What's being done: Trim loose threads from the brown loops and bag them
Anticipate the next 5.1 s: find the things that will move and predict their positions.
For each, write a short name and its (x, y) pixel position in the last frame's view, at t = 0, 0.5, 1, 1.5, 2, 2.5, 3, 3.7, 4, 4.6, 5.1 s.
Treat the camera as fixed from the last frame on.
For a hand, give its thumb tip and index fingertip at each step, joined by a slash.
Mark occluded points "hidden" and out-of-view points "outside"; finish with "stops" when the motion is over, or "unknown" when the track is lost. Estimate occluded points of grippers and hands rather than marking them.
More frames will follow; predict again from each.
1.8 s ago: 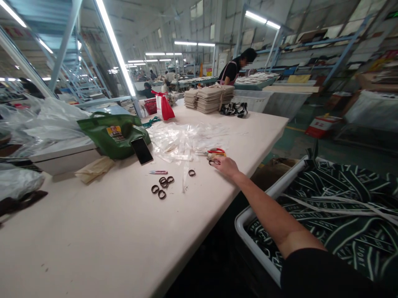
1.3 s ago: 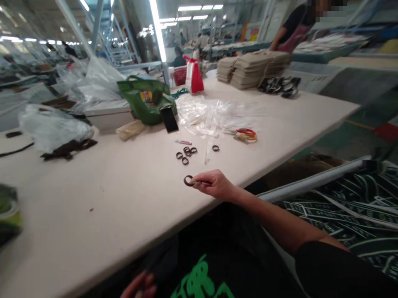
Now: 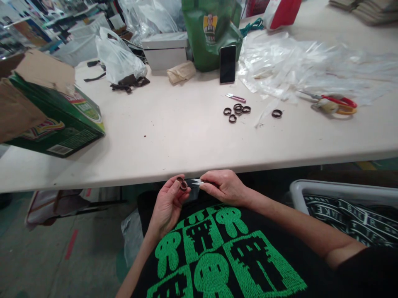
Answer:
small metal thread snips: (199, 182) (195, 184) (196, 185) (211, 170) (266, 127) (265, 127) (241, 134) (226, 148) (220, 153) (219, 156) (221, 158)
brown loop: (182, 183) (188, 185) (189, 186) (186, 180) (174, 130) (195, 106) stops
brown loop: (233, 119) (233, 119) (233, 119) (233, 119) (233, 119) (231, 117) (229, 139) (218, 162) (213, 161) stops
left hand: (181, 180)/(181, 177) (186, 182)/(188, 179) (189, 181)/(191, 181) (182, 177)/(184, 175) (178, 133)/(175, 130) (233, 122)/(235, 122) (233, 141)/(231, 144) (217, 160)/(218, 164) (213, 158)/(215, 158) (215, 157)/(215, 159) (218, 160)/(217, 161)
right hand: (200, 186)/(201, 187) (197, 188)/(201, 188) (198, 190)/(205, 189) (211, 174)/(213, 174) (264, 127)/(263, 136) (265, 128)/(263, 137) (237, 136)/(234, 136) (218, 152)/(217, 159) (215, 155)/(211, 166) (221, 159)/(222, 163) (221, 161)/(226, 162)

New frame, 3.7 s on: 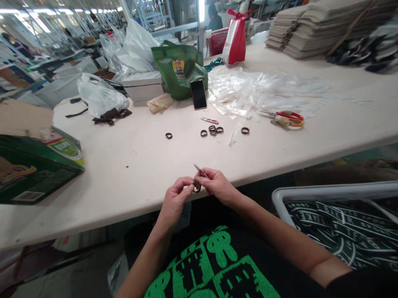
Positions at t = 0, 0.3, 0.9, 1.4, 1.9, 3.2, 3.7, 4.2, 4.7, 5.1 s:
small metal thread snips: (201, 171) (198, 177) (198, 180) (200, 181) (204, 178) (211, 168) (200, 181) (199, 180) (199, 181) (204, 178)
brown loop: (197, 186) (193, 186) (192, 185) (194, 187) (194, 186) (190, 180) stops
right hand: (194, 178)/(195, 182) (191, 180)/(192, 190) (198, 183)/(202, 185) (199, 184)/(206, 184) (204, 178)/(206, 184) (204, 172)/(210, 178) (197, 184)/(205, 186) (198, 183)/(205, 186) stops

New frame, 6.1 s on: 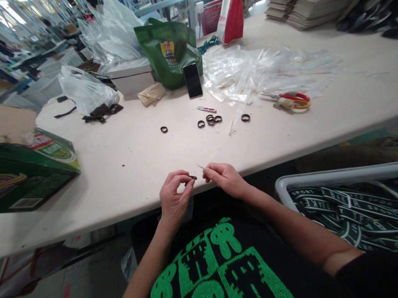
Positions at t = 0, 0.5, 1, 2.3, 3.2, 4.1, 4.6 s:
small metal thread snips: (204, 169) (199, 169) (195, 180) (194, 179) (199, 179) (213, 131) (219, 121)
brown loop: (192, 178) (191, 183) (187, 183) (193, 183) (196, 187) (165, 136) (155, 119)
left hand: (192, 180)/(192, 182) (189, 178)/(190, 182) (184, 178)/(183, 180) (189, 179)/(188, 181) (195, 183)/(194, 186) (176, 153)/(171, 154) (174, 157)/(171, 153)
right hand: (202, 173)/(204, 181) (198, 174)/(196, 182) (196, 181)/(201, 192) (195, 181)/(197, 190) (194, 187)/(202, 188) (210, 137)/(210, 135) (212, 123)/(212, 126)

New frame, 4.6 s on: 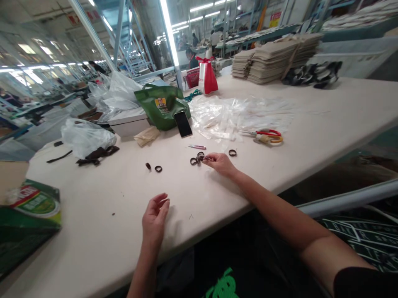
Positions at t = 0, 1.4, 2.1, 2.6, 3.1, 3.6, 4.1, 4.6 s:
small metal thread snips: (209, 159) (189, 216) (185, 214) (184, 223) (183, 221) (182, 220) (186, 208) (191, 217)
brown loop: (149, 166) (135, 150) stops
brown loop: (204, 159) (179, 229) (177, 226) (176, 226) (178, 227) (178, 228) (181, 226) (184, 233)
left hand: (168, 201)/(164, 195) (175, 226)/(178, 230) (173, 227)/(176, 231) (172, 228)/(173, 229) (176, 228)/(178, 229) (175, 227)/(178, 228) (176, 227)/(181, 229) (181, 226)/(183, 232)
right hand: (202, 161)/(203, 163) (181, 230)/(184, 228) (176, 224)/(177, 227) (184, 225)/(190, 236) (183, 226)/(187, 234) (184, 225)/(187, 232) (185, 215)/(188, 226) (187, 231)/(189, 230)

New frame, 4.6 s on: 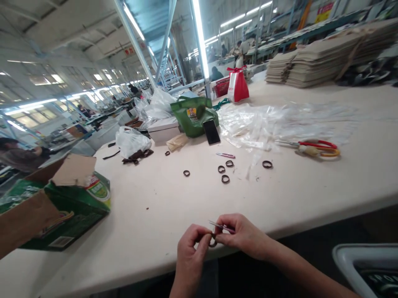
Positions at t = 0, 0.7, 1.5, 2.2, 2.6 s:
small metal thread snips: (220, 226) (223, 202) (218, 194) (220, 220) (211, 238)
brown loop: (212, 240) (212, 217) (180, 192) stops
brown loop: (221, 170) (221, 170) (205, 194) (196, 243) (202, 245)
left hand: (210, 232)/(212, 239) (210, 215)/(205, 215) (197, 218)/(195, 213) (197, 236)/(193, 235) (199, 241)/(195, 239)
right hand: (216, 239)/(217, 239) (219, 204)/(221, 203) (211, 195)/(209, 195) (211, 227)/(209, 229) (208, 243)/(208, 246)

